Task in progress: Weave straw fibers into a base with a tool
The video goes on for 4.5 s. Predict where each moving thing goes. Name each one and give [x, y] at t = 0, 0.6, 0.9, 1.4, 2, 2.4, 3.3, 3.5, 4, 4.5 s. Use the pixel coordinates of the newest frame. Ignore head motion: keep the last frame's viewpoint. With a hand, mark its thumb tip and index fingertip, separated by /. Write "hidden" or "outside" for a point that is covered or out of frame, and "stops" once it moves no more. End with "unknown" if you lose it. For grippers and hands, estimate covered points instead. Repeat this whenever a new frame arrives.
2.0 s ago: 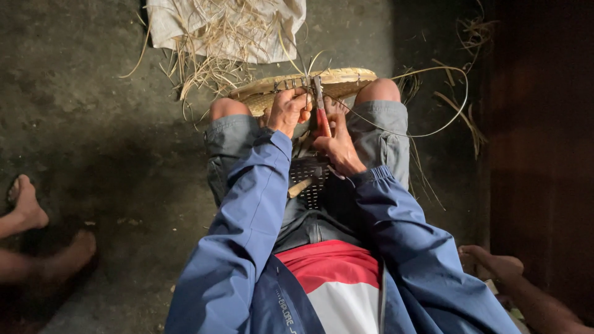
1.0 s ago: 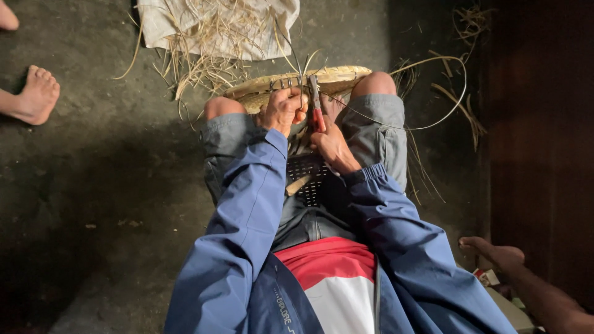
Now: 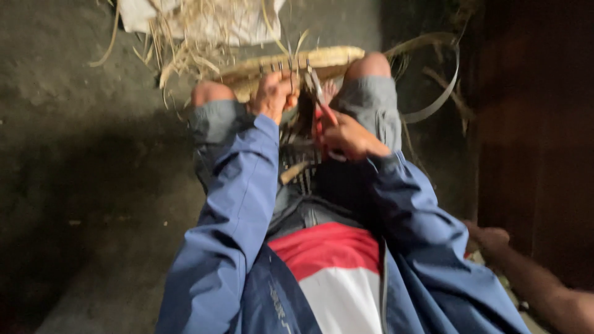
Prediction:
woven straw tray: [290, 65] [287, 60] [290, 64] [290, 65] [293, 62] [291, 66] [289, 66] [287, 64] [279, 60] [272, 62]
red-handled pliers: [323, 109] [369, 162] [376, 202] [324, 187] [319, 194] stops
long thin binding strip: [289, 48] [285, 45] [286, 38] [288, 42] hidden hidden [278, 71] [288, 85] hidden hidden
left hand: [299, 81]/[299, 82] [300, 76]/[301, 76] [300, 79]/[300, 79] [302, 79]/[303, 79] [297, 80]/[298, 78] [299, 83]/[298, 86] [291, 67]/[282, 62] [290, 67]/[283, 62] [287, 62]/[281, 62] [285, 64]/[278, 59]
right hand: [313, 141]/[309, 132] [381, 195]/[363, 167] [389, 226]/[372, 192] [319, 200]/[330, 191] [297, 102]/[299, 90] [310, 116]/[305, 111] [294, 106]/[298, 112] [301, 99]/[297, 100] [305, 43]/[289, 36] [313, 45]/[312, 44]

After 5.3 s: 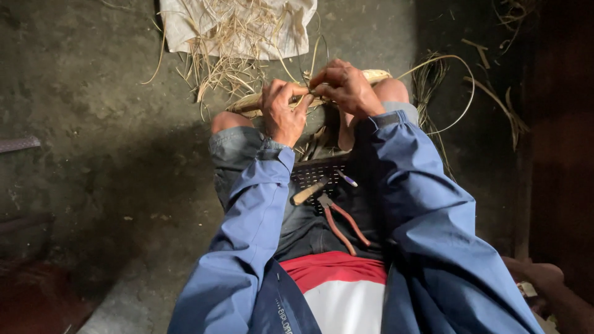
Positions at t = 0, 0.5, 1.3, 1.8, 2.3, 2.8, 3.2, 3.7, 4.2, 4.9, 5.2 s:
woven straw tray: [309, 93] [310, 95] [310, 96] [311, 95] [310, 95] [311, 94] [312, 93] [309, 102] [306, 107] [311, 99] [314, 101]
long thin binding strip: [325, 46] [328, 50] [332, 54] [327, 42] [322, 26] [325, 24] [331, 15] [339, 20] [332, 44] [323, 75] [393, 47]
left hand: [312, 97]/[305, 97] [310, 99]/[304, 96] [310, 99]/[305, 96] [310, 98]/[305, 95] [310, 99]/[305, 91] [309, 99]/[307, 94] [310, 100]/[308, 94] [304, 104]/[305, 92] [287, 115]/[295, 87] [312, 105]/[313, 94] [317, 101]/[315, 97]
right hand: [317, 87]/[314, 87] [324, 76]/[323, 74] [316, 87]/[321, 85] [341, 59]/[337, 62] [314, 78]/[312, 84] [322, 65]/[323, 72] [324, 65]/[324, 69] [325, 71]/[320, 73] [328, 92]/[305, 81] [337, 56]/[335, 55] outside

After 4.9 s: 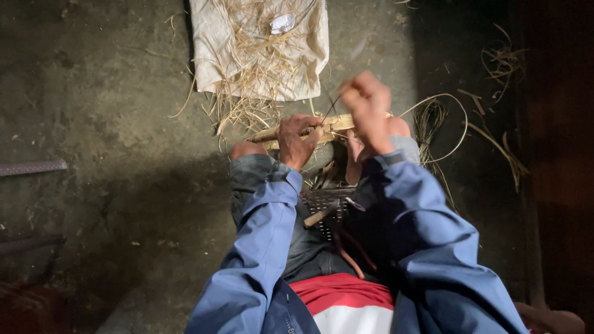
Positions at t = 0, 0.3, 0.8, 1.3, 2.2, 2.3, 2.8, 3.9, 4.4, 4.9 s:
long thin binding strip: [331, 107] [387, 86] [409, 68] [427, 53] [382, 72] [382, 74] [389, 71] [390, 59] [435, 37] [427, 49]
right hand: [342, 92]/[341, 91] outside [321, 113]/[323, 117] [398, 60]/[395, 67] [330, 110]/[337, 111] [331, 110]/[337, 110] [331, 112]/[337, 112] [328, 114]/[331, 117] [352, 107]/[354, 106] [358, 103]/[360, 103]

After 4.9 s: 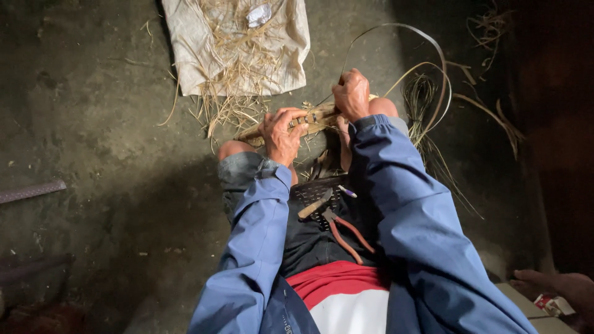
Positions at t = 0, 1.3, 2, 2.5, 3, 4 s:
wooden-handled knife: [315, 205] [315, 205] [315, 205] [315, 205] [315, 205] [343, 196]
long thin binding strip: [450, 88] [450, 88] [450, 88] [450, 88] [464, 90] [448, 83]
long thin binding strip: [401, 25] [391, 98] [391, 99] [390, 100] [395, 115] [407, 154]
left hand: [307, 124]/[305, 116] [305, 131]/[304, 117] [294, 133]/[296, 118] [292, 131]/[291, 117] [291, 134]/[288, 119] [295, 132]/[282, 119]
right hand: [338, 89]/[340, 90] [329, 120]/[330, 105] [334, 122]/[330, 106] [333, 119]/[333, 115] [365, 147]/[351, 144] [336, 197]/[320, 196]

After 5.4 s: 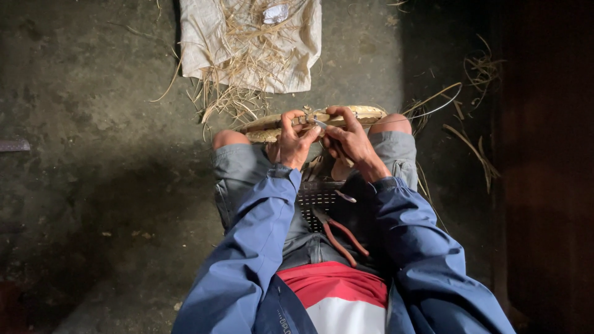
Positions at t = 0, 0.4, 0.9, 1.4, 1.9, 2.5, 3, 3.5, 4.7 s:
wooden-handled knife: [334, 139] [334, 141] [336, 143] [343, 142] [337, 139] [341, 141] [342, 143] [342, 144] [347, 145]
long thin binding strip: [460, 86] [456, 84] [452, 83] [445, 76] [437, 77] [420, 82] [423, 84] stops
left hand: [319, 128]/[303, 114] [324, 125]/[306, 112] [327, 124]/[305, 114] [326, 125]/[303, 117] [328, 125]/[309, 118] [316, 127]/[304, 120] [324, 128]/[307, 117] [332, 126]/[313, 118] [319, 127]/[304, 119]

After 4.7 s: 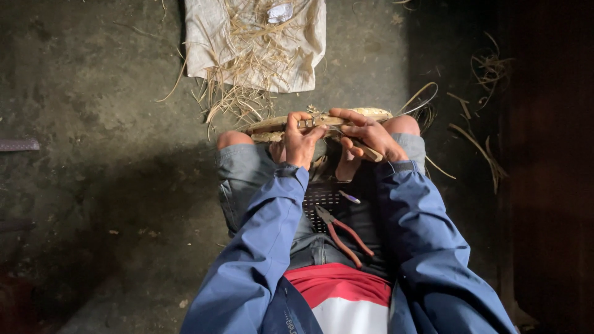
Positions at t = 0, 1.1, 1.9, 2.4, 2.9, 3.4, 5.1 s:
woven straw tray: [317, 122] [323, 123] [322, 121] [322, 122] [321, 120] [319, 121] [336, 126]
wooden-handled knife: [355, 143] [356, 156] [323, 170] [307, 188] hidden hidden [343, 202]
long thin binding strip: [435, 84] [435, 93] [416, 83] [418, 84] [420, 84] [419, 83] hidden
long thin binding strip: hidden hidden [432, 118] [432, 118] [432, 118] [430, 117] outside
left hand: [327, 125]/[312, 117] [313, 138]/[316, 116] [310, 123]/[314, 115] [311, 123]/[314, 116] [311, 123]/[314, 116] [309, 121]/[312, 115] [312, 143]/[308, 142]
right hand: [345, 128]/[334, 109] [343, 144]/[332, 124] [317, 173]/[316, 164] [317, 194]/[304, 190] [323, 195]/[310, 199] [331, 115]/[330, 113] outside

